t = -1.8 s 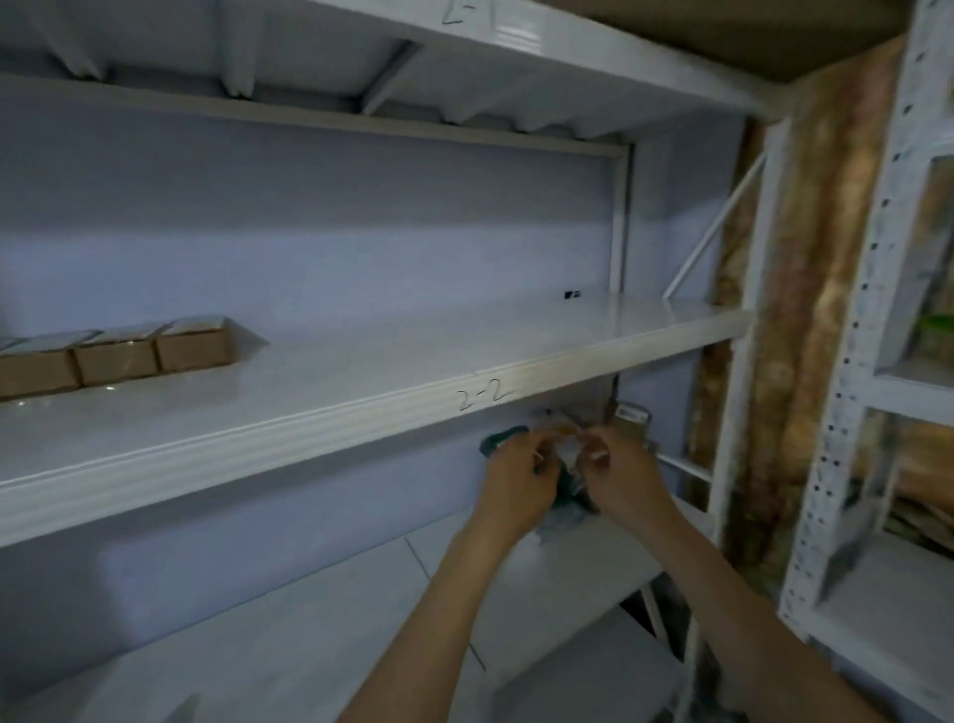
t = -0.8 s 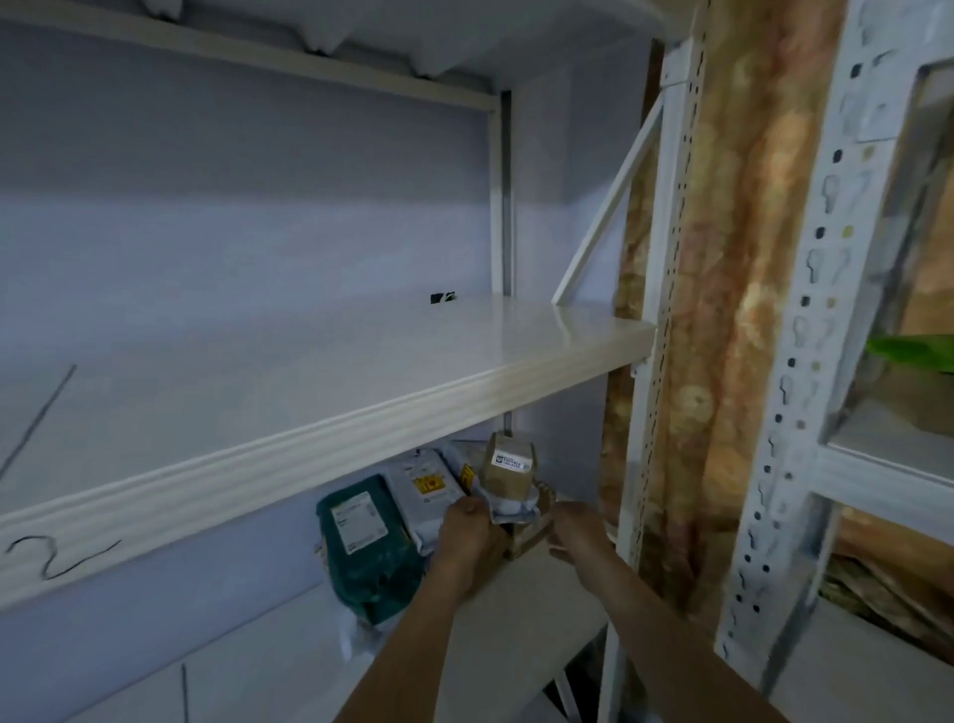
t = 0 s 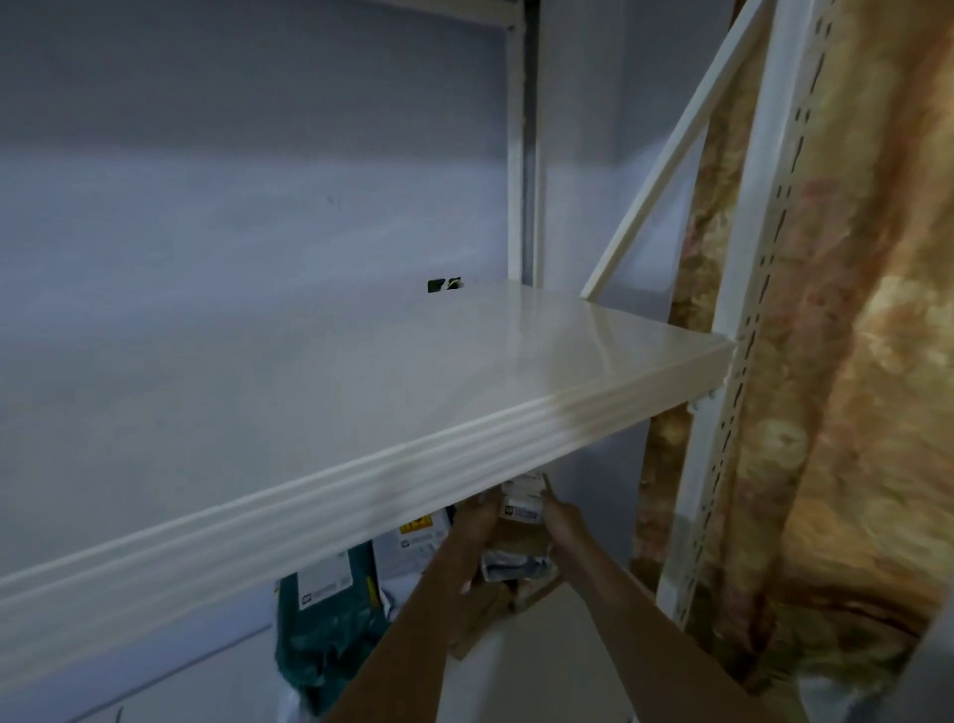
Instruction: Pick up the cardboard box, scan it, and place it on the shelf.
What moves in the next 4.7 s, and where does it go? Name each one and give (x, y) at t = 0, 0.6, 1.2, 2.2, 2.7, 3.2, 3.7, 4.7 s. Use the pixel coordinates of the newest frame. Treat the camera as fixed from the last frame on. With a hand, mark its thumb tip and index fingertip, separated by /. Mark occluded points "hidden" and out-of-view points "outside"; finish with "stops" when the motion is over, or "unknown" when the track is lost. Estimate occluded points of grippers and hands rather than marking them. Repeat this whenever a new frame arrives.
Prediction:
small cardboard box with white label: (522, 510) (459, 561) outside outside outside outside outside outside
left hand: (504, 486)/(507, 494) (442, 541)/(427, 534) outside outside outside unknown
right hand: (539, 485)/(536, 510) (455, 539)/(464, 531) outside outside outside outside outside outside

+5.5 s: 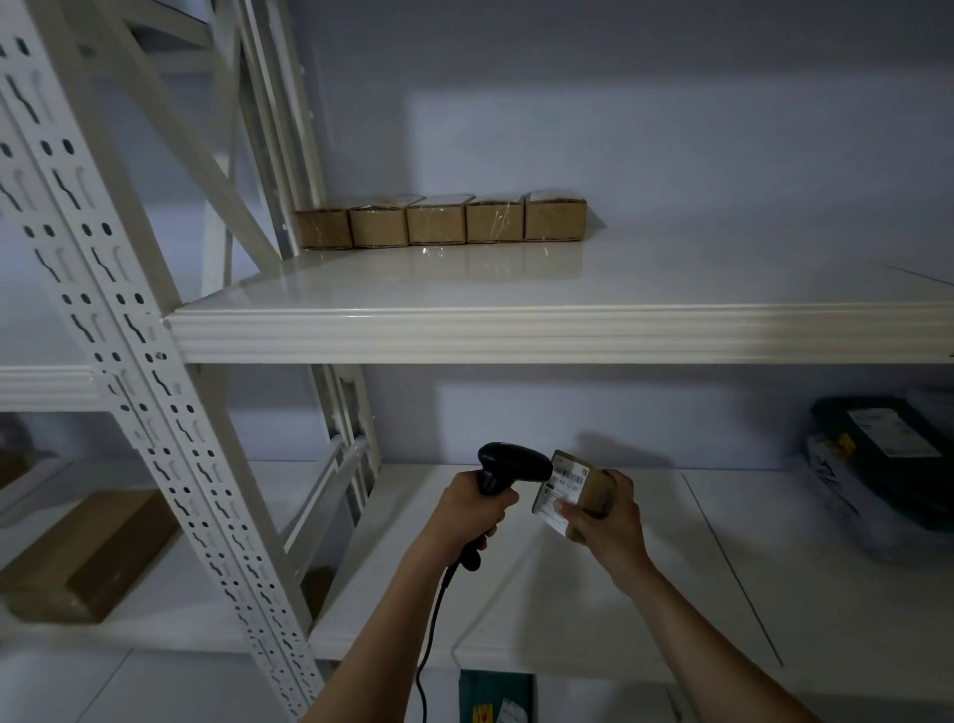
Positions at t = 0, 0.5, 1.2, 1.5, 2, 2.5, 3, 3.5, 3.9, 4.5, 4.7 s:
small cardboard box with white label: (574, 495) (573, 497) (574, 498) (577, 499) (576, 536) (591, 566) (598, 517) (609, 458) (666, 414) (705, 237) (671, 251)
black corded barcode scanner: (495, 486) (489, 486) (488, 489) (489, 492) (452, 566) (485, 574) (508, 572) (516, 623) (516, 623) hidden hidden
left hand: (513, 496)/(504, 503) (507, 496)/(497, 502) (504, 499)/(496, 504) (503, 502)/(498, 503) (464, 569)/(460, 578) (489, 584)/(485, 598) (527, 538)/(513, 525) (630, 467)/(606, 425) (708, 442)/(661, 363) (760, 238)/(746, 161) (712, 232)/(695, 182)
right hand: (554, 507)/(593, 472) (553, 512)/(591, 476) (554, 515)/(593, 478) (559, 516)/(598, 479) (571, 525)/(595, 519) (598, 541)/(623, 546) (628, 485)/(619, 498) (654, 455)/(649, 433) (791, 436)/(787, 369) (823, 221)/(854, 160) (769, 219)/(765, 182)

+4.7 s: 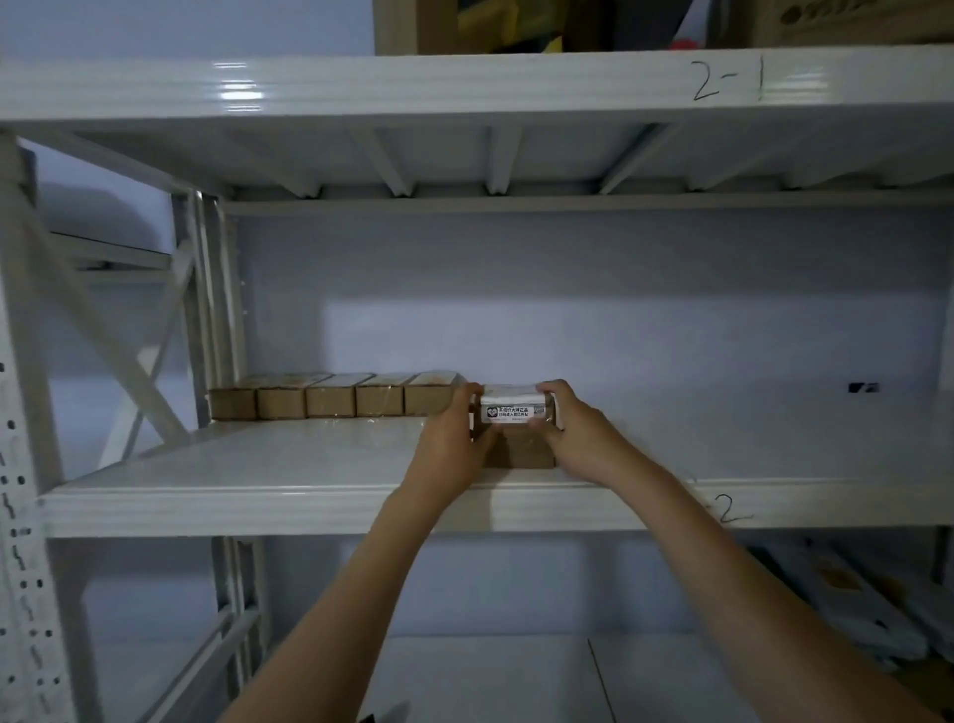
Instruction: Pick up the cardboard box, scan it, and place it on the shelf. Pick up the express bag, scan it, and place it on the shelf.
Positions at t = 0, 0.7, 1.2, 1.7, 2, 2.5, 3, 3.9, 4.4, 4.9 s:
small cardboard box with white label: (516, 425) (483, 395) (482, 387) stops
gray express bag with tilted white label: (912, 596) (912, 596) (912, 596) (912, 596) (912, 596) (912, 596) (912, 596) (952, 612) (942, 629) outside
left hand: (496, 425)/(484, 389) (439, 381)/(452, 374) (460, 395)/(454, 365) (466, 374)/(457, 343) (569, 379)/(556, 341) outside (929, 618)/(923, 614) (939, 603)/(946, 616) outside/(915, 612) outside/(917, 569)
right hand: (533, 417)/(536, 389) (501, 396)/(504, 384) (488, 392)/(503, 359) (497, 379)/(516, 330) (587, 379)/(600, 341) outside outside outside outside outside

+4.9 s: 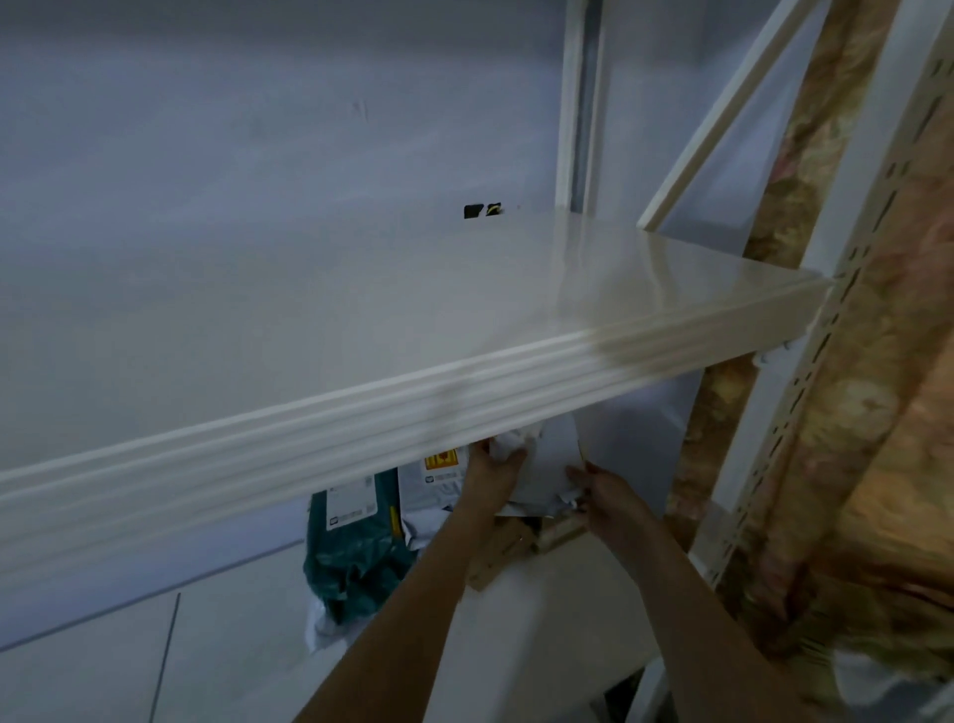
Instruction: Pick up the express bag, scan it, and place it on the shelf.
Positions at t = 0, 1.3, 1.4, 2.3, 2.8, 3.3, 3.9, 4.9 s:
gray express bag with tilted white label: (540, 468) outside outside outside outside outside outside outside
left hand: (536, 440)/(505, 436) outside outside outside outside outside outside outside
right hand: (561, 472)/(551, 460) outside outside outside outside outside outside outside

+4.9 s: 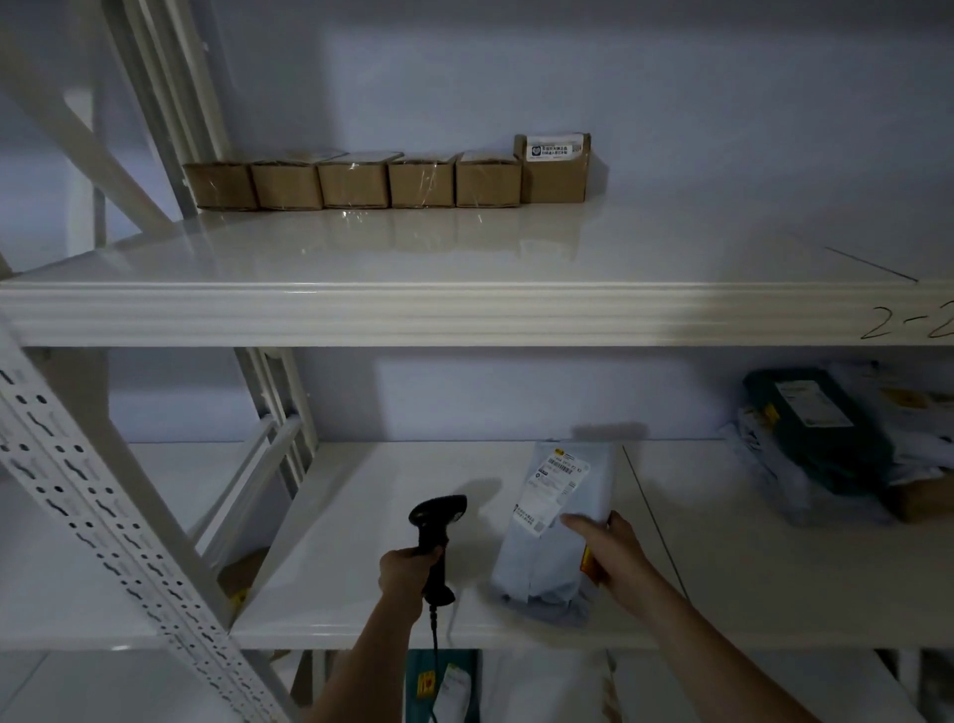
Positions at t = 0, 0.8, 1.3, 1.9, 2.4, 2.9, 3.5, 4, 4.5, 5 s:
black corded barcode scanner: (434, 544) (449, 552) (453, 563) stops
gray express bag with tilted white label: (556, 529) (565, 511) (576, 480) (657, 466) (778, 337) (745, 218) (636, 209) (619, 207) (638, 196) (633, 189)
left hand: (444, 553)/(436, 560) (450, 519)/(448, 520) (570, 467)/(551, 451) (633, 430)/(637, 430) outside (908, 169)/(816, 127) (672, 199)/(643, 193) (627, 195)/(597, 190) (683, 166)/(638, 155) outside
right hand: (559, 520)/(569, 512) (586, 486)/(604, 494) (644, 452)/(620, 461) (834, 457)/(780, 471) outside (930, 157)/(899, 92) (687, 197)/(668, 173) (658, 194)/(680, 192) (723, 139)/(763, 106) outside

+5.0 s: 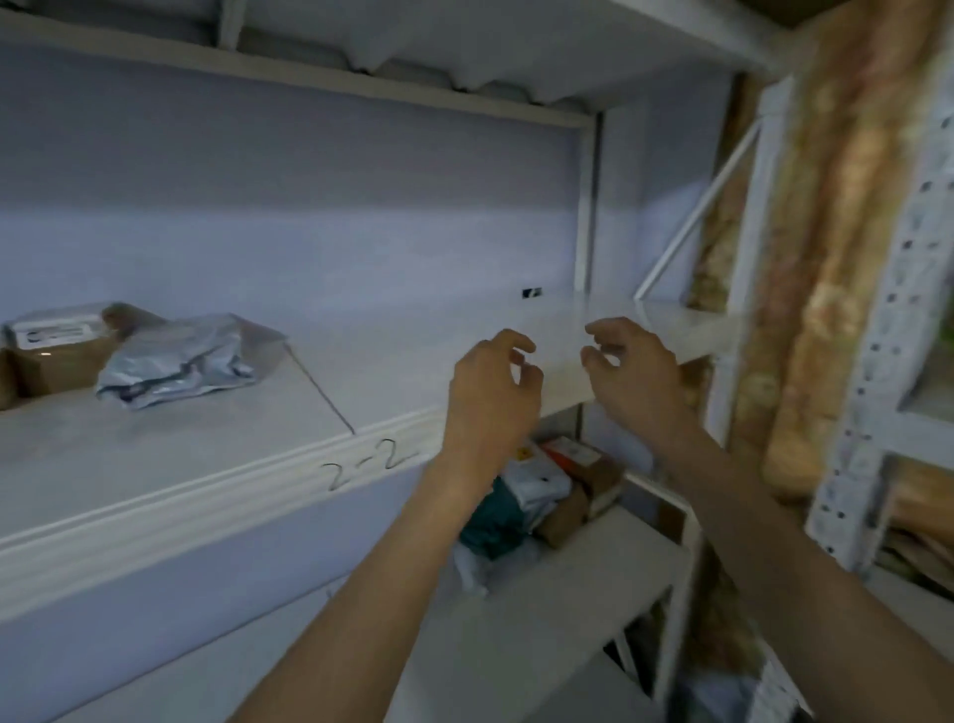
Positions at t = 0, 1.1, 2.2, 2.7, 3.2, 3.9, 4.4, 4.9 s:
gray express bag with yellow fragile sticker on top: (535, 476) (548, 463) (557, 478) (487, 545) (317, 712) outside outside outside
left hand: (528, 363)/(535, 348) (535, 466)/(528, 468) (563, 480)/(549, 478) (501, 548)/(475, 559) outside outside outside outside
right hand: (584, 346)/(586, 327) (590, 448)/(582, 446) (569, 479)/(554, 481) (498, 554)/(483, 547) outside/(315, 709) outside outside outside

